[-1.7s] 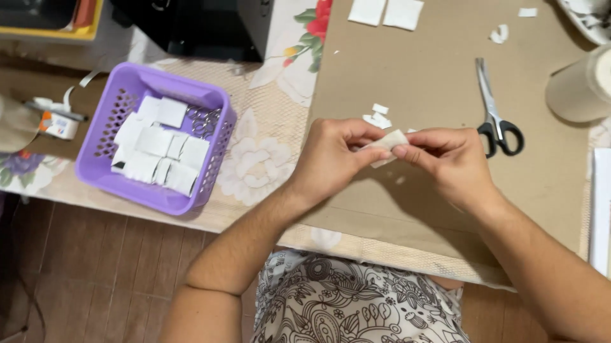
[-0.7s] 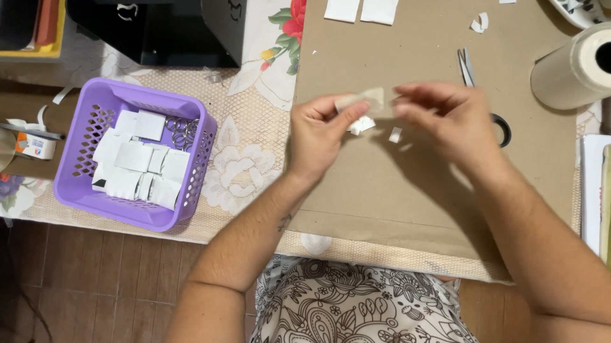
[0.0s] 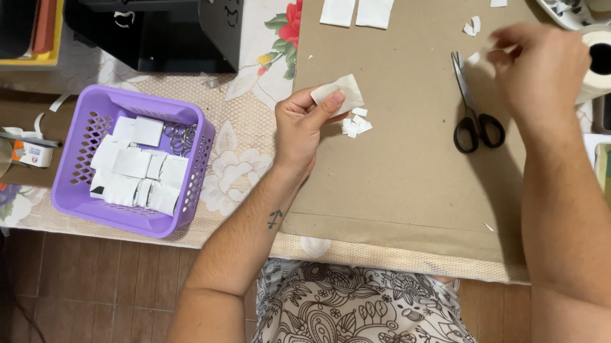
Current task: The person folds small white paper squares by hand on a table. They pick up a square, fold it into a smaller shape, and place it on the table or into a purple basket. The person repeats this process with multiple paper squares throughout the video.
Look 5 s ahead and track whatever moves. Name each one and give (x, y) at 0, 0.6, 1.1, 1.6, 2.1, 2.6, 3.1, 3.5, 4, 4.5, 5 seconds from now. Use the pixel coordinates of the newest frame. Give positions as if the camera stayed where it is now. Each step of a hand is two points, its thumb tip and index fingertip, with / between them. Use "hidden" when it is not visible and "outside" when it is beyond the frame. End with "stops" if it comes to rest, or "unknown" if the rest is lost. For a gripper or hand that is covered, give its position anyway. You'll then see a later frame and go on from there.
white paper square: (338, 95) (332, 93) (333, 95) (336, 97) (366, 123) (371, 132) (377, 135) (372, 140) (369, 135) (357, 115) (356, 116)
small white paper scrap: (474, 59) (493, 55) stops
left hand: (340, 95)/(341, 90) (336, 90)/(332, 81) (335, 92)/(333, 84) (339, 95)/(339, 88) (374, 124)/(375, 114) (380, 136)/(379, 123) (383, 138)/(388, 133) (377, 144)/(379, 131) (375, 138)/(375, 125) (364, 115)/(359, 106) (362, 116)/(357, 107)
right hand: (499, 48)/(493, 37) (360, 122)/(366, 113) (365, 114)/(368, 109) (377, 107)/(374, 101) (385, 108)/(382, 114) (389, 115)/(386, 116) (391, 126)/(392, 124) (392, 124)/(393, 131) (389, 123)/(392, 111) (385, 104)/(391, 89) (402, 85)/(400, 84)

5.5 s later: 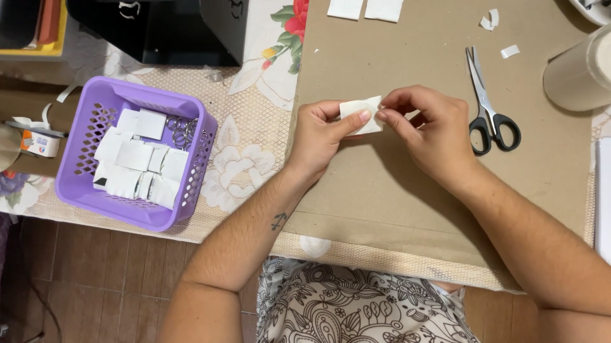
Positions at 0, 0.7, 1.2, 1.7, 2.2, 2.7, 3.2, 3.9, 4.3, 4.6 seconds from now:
white paper square: (361, 115) (364, 115) (366, 113) (370, 118) (369, 123) (369, 124) (372, 130) (365, 114) stops
small white paper scrap: hidden hidden hidden (382, 122) (380, 124) (379, 125) (380, 126) (378, 113) (410, 89) (441, 67)
left hand: (372, 114)/(365, 104) (371, 115)/(363, 92) (373, 118)/(373, 107) (368, 118)/(376, 118) (372, 121)/(376, 123) (371, 127)/(376, 116) (378, 128)/(381, 118) (368, 115)/(368, 108) (372, 117)/(371, 110) (372, 120)/(359, 75)
right hand: (379, 112)/(383, 104) (381, 120)/(388, 98) (382, 116)/(394, 99) (383, 117)/(397, 100) (381, 123)/(397, 106) (381, 120)/(388, 107) (394, 110)/(383, 123) (382, 119)/(394, 80) (496, 39)/(507, 14) (461, 42)/(469, 40)

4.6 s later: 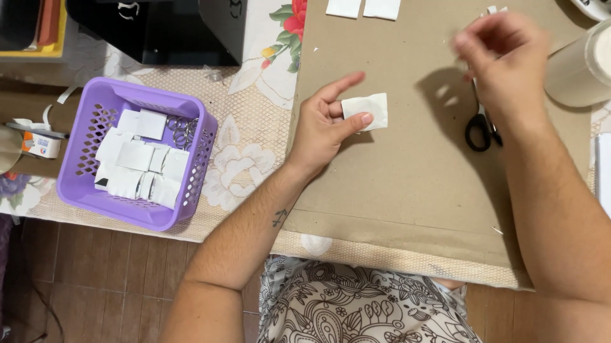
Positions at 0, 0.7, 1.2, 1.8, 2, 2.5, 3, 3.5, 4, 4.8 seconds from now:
white paper square: (366, 111) (364, 112) (365, 114) (367, 113) (363, 112) (361, 111) (365, 117) (363, 113) (361, 113) (350, 95)
small white paper scrap: (438, 63) (504, 15) stops
left hand: (370, 118)/(357, 72) (371, 119)/(368, 98) (371, 119)/(367, 96) (375, 121)/(368, 96) (371, 119)/(363, 96) (375, 118)/(370, 102) (379, 123)/(375, 108) (375, 119)/(370, 103) (372, 125)/(348, 61) (351, 101)/(342, 76)
right hand: (459, 38)/(467, 35) (382, 119)/(390, 118) (380, 122)/(387, 114) (383, 119)/(384, 109) (383, 112)/(401, 89) (382, 111)/(388, 106) (383, 117)/(383, 118) (384, 112)/(385, 110) (368, 132)/(371, 128) (375, 135)/(375, 122)

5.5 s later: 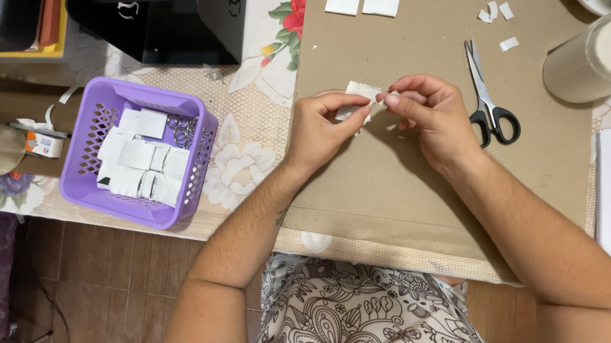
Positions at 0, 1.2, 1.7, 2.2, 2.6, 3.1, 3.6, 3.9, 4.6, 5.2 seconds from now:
white paper square: (358, 101) (363, 111) (362, 111) (366, 105) (355, 99) (361, 101) (365, 101) (362, 102) (375, 118) (373, 119)
small white paper scrap: hidden hidden hidden (374, 107) (418, 85) (420, 85) (408, 88) (420, 69) (453, 19) (453, 19)
left hand: (365, 111)/(370, 100) (369, 114)/(372, 110) (371, 117)/(372, 112) (371, 113)/(372, 110) (359, 106)/(362, 101) (366, 111)/(369, 107) (367, 107)/(372, 102) (363, 110)/(369, 102) (377, 125)/(378, 92) (378, 125)/(379, 98)
right hand: (387, 100)/(391, 88) (379, 106)/(389, 98) (377, 105)/(390, 89) (377, 111)/(375, 102) (425, 83)/(419, 71) (421, 86)/(403, 72) (420, 84)/(403, 74) outside/(537, 0) (399, 93)/(394, 96) (398, 103)/(389, 106)

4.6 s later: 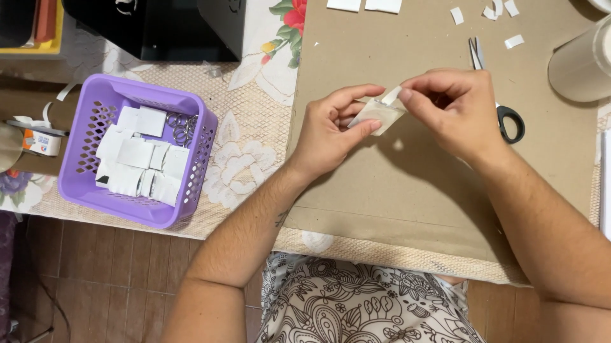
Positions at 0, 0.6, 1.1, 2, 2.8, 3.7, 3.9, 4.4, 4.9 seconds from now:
white paper square: (377, 116) (375, 118) (371, 115) (383, 115) (378, 119) (370, 122) (364, 125) (374, 114) (372, 113)
left hand: (379, 124)/(381, 91) (380, 124)/(382, 96) (376, 122)/(377, 99) (373, 116)/(377, 110) (374, 117)/(369, 126) (372, 125)/(360, 116) (372, 127)/(359, 118) (376, 120)/(347, 96) (375, 119)/(349, 91)
right hand: (402, 91)/(397, 95) (401, 101)/(392, 104) (389, 104)/(389, 98) (392, 112)/(402, 114) (392, 110)/(385, 115) (373, 118)/(375, 118) (371, 117)/(372, 121) (381, 116)/(384, 103) (387, 101)/(388, 99)

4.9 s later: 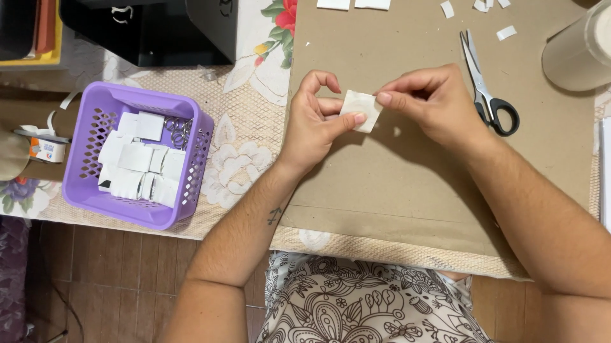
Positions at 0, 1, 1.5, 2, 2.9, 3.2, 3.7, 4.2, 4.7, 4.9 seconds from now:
white paper square: (361, 111) (354, 106) (354, 105) (352, 86) (386, 59) (371, 31) (323, 25) (318, 22) stops
white paper square: (333, 4) (333, 4) (333, 4) (333, 4) (333, 4) (333, 4) (333, 4) outside outside outside
left hand: (364, 116)/(338, 90) (357, 109)/(341, 78) (357, 108)/(345, 79) (339, 90)/(340, 85) (333, 83)/(325, 71) (317, 80)/(314, 70) (312, 81)/(312, 70) (337, 81)/(325, 46) (356, 71)/(324, 27) (357, 68)/(324, 26)
right hand: (375, 98)/(377, 97) (366, 111)/(370, 107) (363, 120)/(366, 120) (373, 98)/(377, 118) (401, 63)/(402, 68) (382, 29)/(401, 44) (332, 22)/(346, 33) (349, 6)/(352, 2) outside outside

